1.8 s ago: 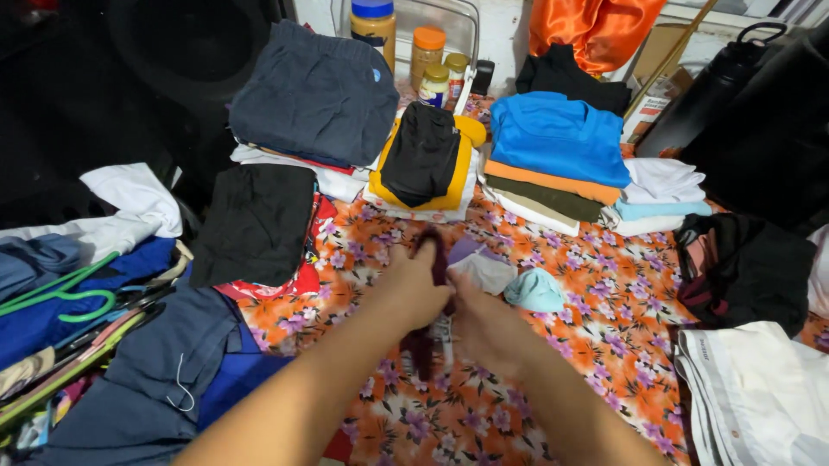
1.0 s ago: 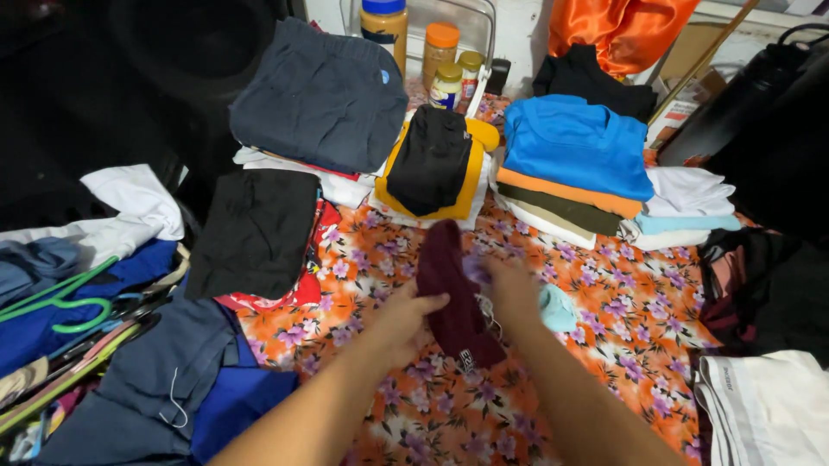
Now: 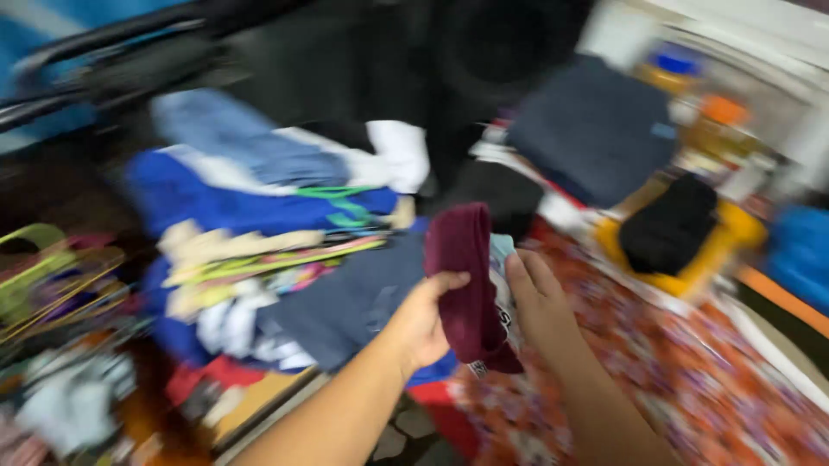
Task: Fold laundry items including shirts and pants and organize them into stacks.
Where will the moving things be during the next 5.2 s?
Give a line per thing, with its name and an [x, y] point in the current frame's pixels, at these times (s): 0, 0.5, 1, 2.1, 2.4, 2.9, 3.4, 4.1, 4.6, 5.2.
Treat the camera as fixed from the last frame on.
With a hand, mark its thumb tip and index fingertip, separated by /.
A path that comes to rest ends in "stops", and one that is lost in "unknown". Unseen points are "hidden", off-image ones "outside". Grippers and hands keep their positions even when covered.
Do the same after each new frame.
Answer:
maroon socks: [466, 287] outside outside hidden hidden hidden hidden hidden hidden hidden
pale blue socks: [501, 259] outside outside hidden hidden hidden hidden hidden hidden hidden
blue boxer briefs: [246, 140] [246, 140] [246, 140] [246, 140] [271, 149] [501, 171] [667, 316] [675, 283] [660, 305] [654, 298]
left hand: [463, 281]/[481, 277] outside/[1, 359] outside [271, 209]/[281, 196] [304, 181]/[300, 172] [487, 68]/[508, 73] [626, 343]/[635, 276] [631, 194]/[635, 191] [639, 221]/[688, 174] [665, 174]/[640, 198]
right hand: [507, 265]/[504, 266] [38, 367]/[61, 317] outside [345, 231]/[345, 226] [424, 252]/[420, 245] [545, 221]/[542, 200] [700, 263]/[692, 249] outside outside [783, 371]/[779, 361]

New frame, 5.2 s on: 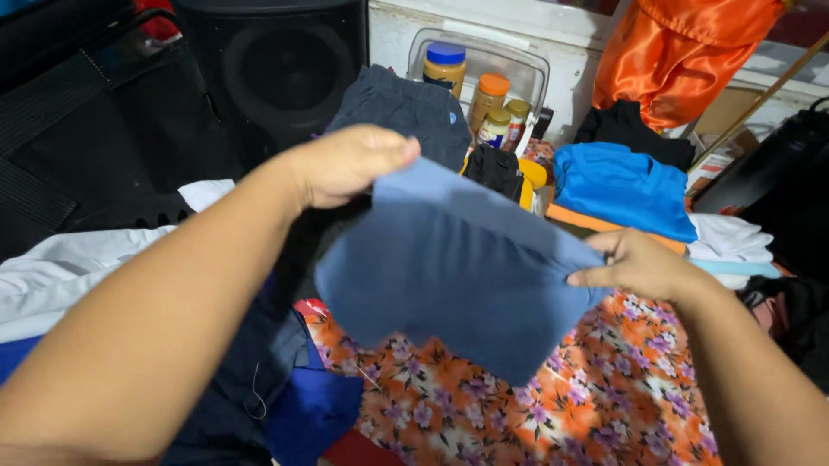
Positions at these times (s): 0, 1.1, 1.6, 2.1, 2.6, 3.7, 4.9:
blue boxer briefs: [460, 272] [529, 346] [497, 273] [499, 305] [484, 295] [476, 353] [443, 338]
left hand: [422, 164]/[418, 189] [577, 353]/[541, 336] [452, 231]/[464, 231] [513, 187]/[472, 224] [443, 259]/[451, 239] [451, 335]/[431, 319] [427, 329]/[428, 322]
right hand: [572, 281]/[569, 273] [575, 202]/[578, 182] [539, 214]/[550, 207] [491, 249]/[497, 221] [513, 344]/[493, 316] [494, 352]/[515, 338] [452, 361]/[452, 335]

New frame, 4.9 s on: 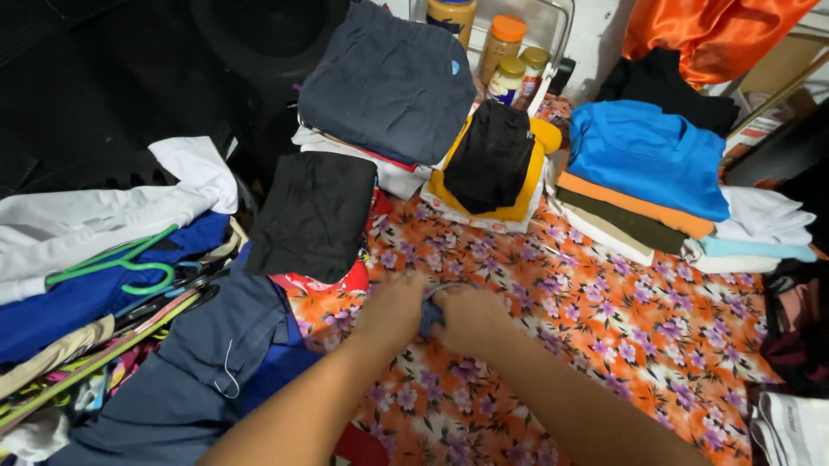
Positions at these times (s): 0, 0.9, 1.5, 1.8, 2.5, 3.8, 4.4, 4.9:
blue boxer briefs: [434, 311] [495, 313] [748, 304] stops
green plastic hanger: [117, 263] [117, 263] [117, 263] [117, 263] [117, 263] outside outside outside
left hand: [417, 299]/[419, 293] [473, 298]/[466, 285] [604, 268]/[601, 248] [495, 262]/[495, 241] outside outside outside outside
right hand: [443, 334]/[444, 307] [510, 327]/[513, 304] [733, 320]/[767, 343] [557, 268]/[556, 256] [170, 283]/[168, 266] outside outside outside

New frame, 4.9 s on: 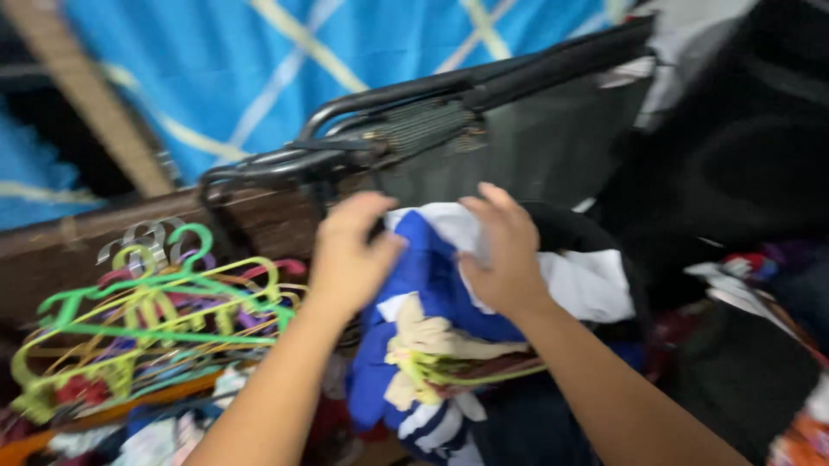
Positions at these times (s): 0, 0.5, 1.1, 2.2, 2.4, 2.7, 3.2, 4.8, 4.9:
white T-shirt: [557, 274] [607, 192] [820, 175] outside outside outside outside outside outside
left hand: [393, 251]/[379, 208] [679, 107]/[687, 116] [816, 136]/[793, 63] outside outside [788, 452]/outside [755, 387]/[756, 395] outside outside
right hand: [466, 256]/[472, 206] [569, 258]/[572, 248] outside outside outside outside outside unknown

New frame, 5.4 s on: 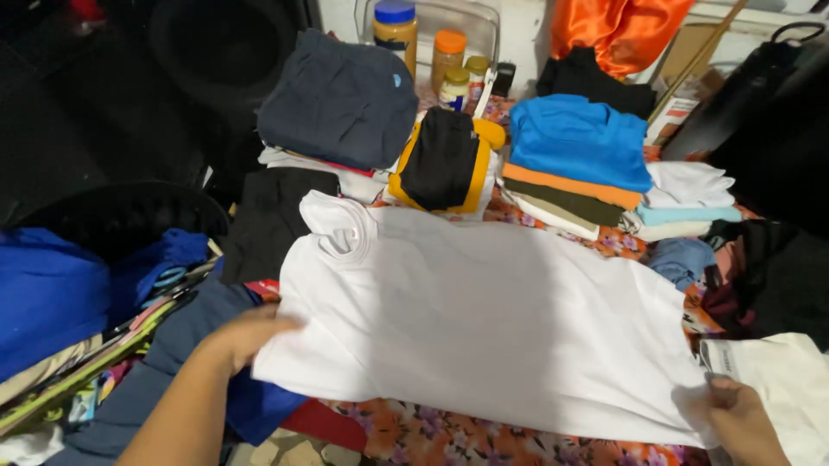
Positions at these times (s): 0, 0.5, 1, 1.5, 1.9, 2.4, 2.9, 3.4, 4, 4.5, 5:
white T-shirt: [479, 317] [475, 331] [481, 337] [494, 312] [518, 319] [513, 341] [514, 319] [513, 326] [513, 323] [518, 339] [504, 342]
left hand: [299, 328]/[301, 321] [286, 342]/[296, 330] [295, 304]/[295, 308] [217, 243]/[258, 242] [309, 199]/[334, 204] [313, 210]/[332, 217] [349, 191]/[342, 187] [320, 305]/[292, 304] [300, 271]/[318, 279] [336, 357]/[340, 338] [284, 340]/[278, 311]
right hand: [688, 400]/[706, 389] [683, 418]/[674, 401] [699, 404]/[695, 404] outside/[813, 357] [816, 305]/[790, 297] [767, 323]/[743, 322] [735, 316]/[760, 294] [541, 386]/[540, 359] [481, 363]/[470, 350] [461, 395]/[447, 363] [440, 380]/[436, 364]

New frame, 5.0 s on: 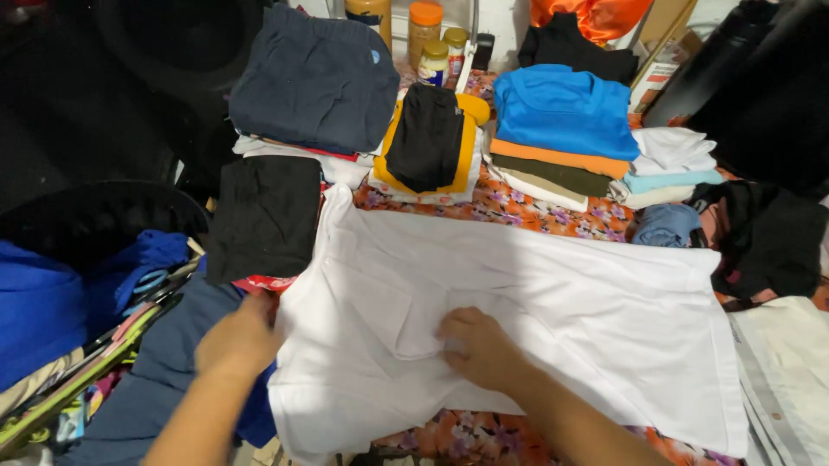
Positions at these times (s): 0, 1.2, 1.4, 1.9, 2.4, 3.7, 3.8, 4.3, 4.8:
white T-shirt: [505, 317] [506, 321] [519, 329] [502, 334] [499, 321] [490, 324] [491, 327] [508, 301] [511, 282]
left hand: [283, 333]/[273, 304] [399, 273]/[410, 259] [390, 257]/[393, 247] [408, 300]/[422, 265] [415, 305]/[425, 275] [320, 375]/[321, 364] [316, 383]/[317, 373] [334, 292]/[333, 276] [336, 231]/[338, 221]
right hand: [445, 360]/[440, 344] [692, 319]/[699, 307] [721, 299]/[722, 303] [690, 294]/[713, 285] [707, 245]/[713, 252] [711, 448]/[704, 423] [720, 451]/[716, 431] [731, 343]/[739, 334] [731, 291]/[740, 291]

